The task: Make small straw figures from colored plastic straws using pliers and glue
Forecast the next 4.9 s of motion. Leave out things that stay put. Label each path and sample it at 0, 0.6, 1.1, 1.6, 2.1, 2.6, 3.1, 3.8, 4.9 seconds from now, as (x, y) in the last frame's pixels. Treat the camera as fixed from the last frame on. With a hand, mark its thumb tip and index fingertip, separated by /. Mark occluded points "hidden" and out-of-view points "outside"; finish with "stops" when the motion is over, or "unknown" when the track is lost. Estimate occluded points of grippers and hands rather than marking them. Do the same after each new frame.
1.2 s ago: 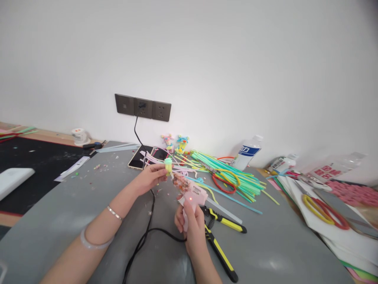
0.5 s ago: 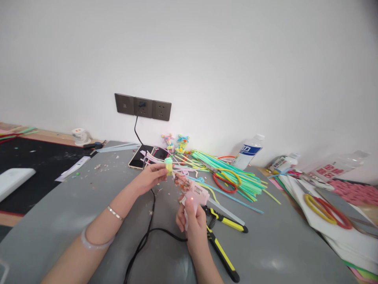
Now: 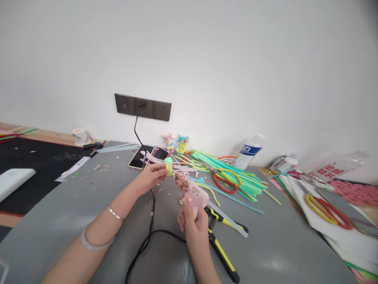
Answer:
pink hot glue gun: (194, 196) (200, 187) (192, 181) (206, 159) (193, 146) (146, 165) (102, 183) stops
small yellow figure with green top: (169, 166) (168, 164) (166, 163) (166, 167) (162, 170) (168, 171) (182, 143) (177, 155) (182, 163)
left hand: (169, 171)/(171, 170) (169, 168)/(170, 168) (168, 167)/(167, 166) (165, 171)/(164, 170) (159, 172)/(160, 174) (160, 178)/(167, 177) (183, 147)/(180, 147) (178, 158)/(176, 157) (183, 165)/(180, 164)
right hand: (185, 200)/(180, 205) (201, 190)/(196, 196) (192, 190)/(198, 180) (204, 170)/(205, 159) (191, 153)/(204, 141) unknown

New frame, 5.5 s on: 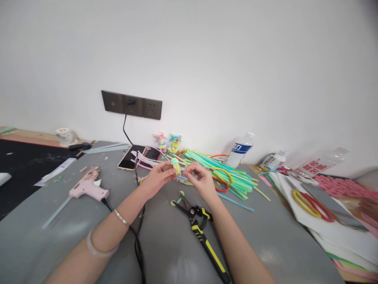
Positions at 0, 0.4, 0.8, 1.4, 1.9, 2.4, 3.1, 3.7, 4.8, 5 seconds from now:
right hand: (185, 172)/(185, 174) (183, 173)/(185, 175) (182, 174)/(185, 175) (185, 171)/(193, 177) (183, 173)/(195, 180) (183, 174)/(196, 180) (206, 160)/(207, 175) (182, 171)/(184, 170) (185, 171)/(194, 175) (200, 162)/(204, 170)

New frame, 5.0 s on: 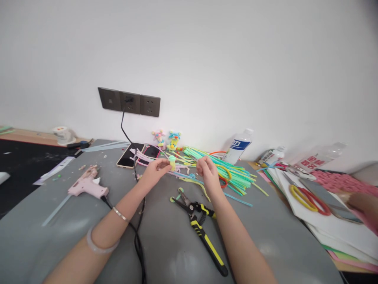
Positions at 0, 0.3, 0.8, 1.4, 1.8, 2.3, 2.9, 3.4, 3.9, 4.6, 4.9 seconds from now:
small yellow figure with green top: (172, 163) (173, 166) (173, 185) stops
light blue fuzzy craft stem: (229, 196) (229, 196) (229, 196) (229, 196) (190, 179) (229, 196) (229, 196) (229, 196) (208, 186) (208, 186) (205, 185)
scissors with red and yellow handles: (223, 176) (223, 176) (223, 176) (223, 176) (223, 176) (223, 176) (223, 176) (223, 176) (212, 173) (217, 157) (205, 163)
left hand: (175, 167)/(171, 166) (174, 169)/(171, 169) (175, 185)/(172, 187) (172, 184)/(169, 186) (171, 175)/(167, 178) (179, 175)/(178, 174) (179, 171)/(176, 172) (181, 173)/(177, 175) (179, 171)/(176, 169) (179, 171)/(175, 169) (176, 168)/(174, 167)
right hand: (199, 158)/(202, 167) (210, 154)/(211, 163) (195, 175)/(193, 174) (192, 178)/(192, 177) (193, 178)/(193, 177) (181, 175)/(182, 172) (179, 177)/(184, 179) (180, 176)/(183, 177) (211, 170)/(214, 169) (216, 164)/(219, 161) (204, 170)/(206, 165)

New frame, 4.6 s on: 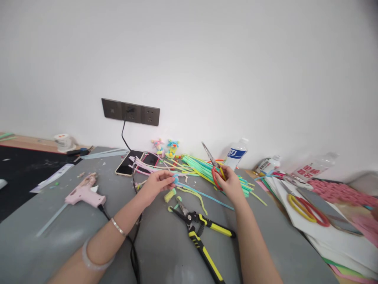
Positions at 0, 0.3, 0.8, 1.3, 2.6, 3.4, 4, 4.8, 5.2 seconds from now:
light blue fuzzy craft stem: (206, 195) (202, 194) (186, 187) stops
scissors with red and yellow handles: (215, 166) (203, 172) (193, 181) (193, 181) (191, 182) (190, 183) stops
left hand: (177, 179)/(174, 177) (175, 177)/(173, 176) (173, 172)/(169, 174) stops
right hand: (214, 173)/(217, 169) (202, 179)/(204, 174) (191, 187)/(198, 184) (191, 187)/(201, 187) (190, 188)/(200, 190) (188, 189)/(200, 190) stops

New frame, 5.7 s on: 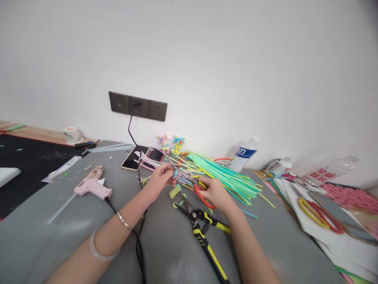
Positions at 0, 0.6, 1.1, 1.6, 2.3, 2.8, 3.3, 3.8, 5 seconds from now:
light blue fuzzy craft stem: (188, 183) (189, 183) (189, 183) (188, 183) (246, 215) (248, 219) (248, 219) (248, 219) (189, 183)
right hand: (193, 188)/(205, 191) (194, 190)/(207, 191) (195, 190)/(209, 190) (193, 190)/(208, 190) (189, 190)/(202, 194) (189, 190)/(204, 198) (190, 190)/(204, 199) (188, 189)/(205, 197) (190, 186)/(201, 189)

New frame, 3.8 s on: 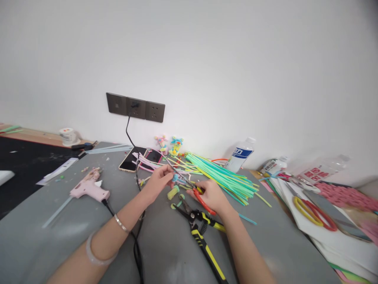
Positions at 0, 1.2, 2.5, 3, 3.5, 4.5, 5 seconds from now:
light blue fuzzy craft stem: (245, 219) (187, 184) (187, 184) (188, 185) (187, 185) (207, 195) (207, 195)
scissors with red and yellow handles: (193, 188) (191, 182) (191, 182) (192, 184) (191, 185) (217, 181) (218, 190)
left hand: (176, 174)/(172, 176) (175, 168)/(172, 169) (177, 170)/(175, 173) (177, 170)/(175, 173) (178, 172)/(176, 174) (171, 181)/(175, 184) (169, 184)/(175, 184)
right hand: (186, 190)/(202, 197) (188, 187)/(199, 190) (189, 188)/(200, 192) (188, 189)/(204, 193) (187, 189)/(202, 195) (212, 182)/(224, 185) (217, 192)/(220, 190)

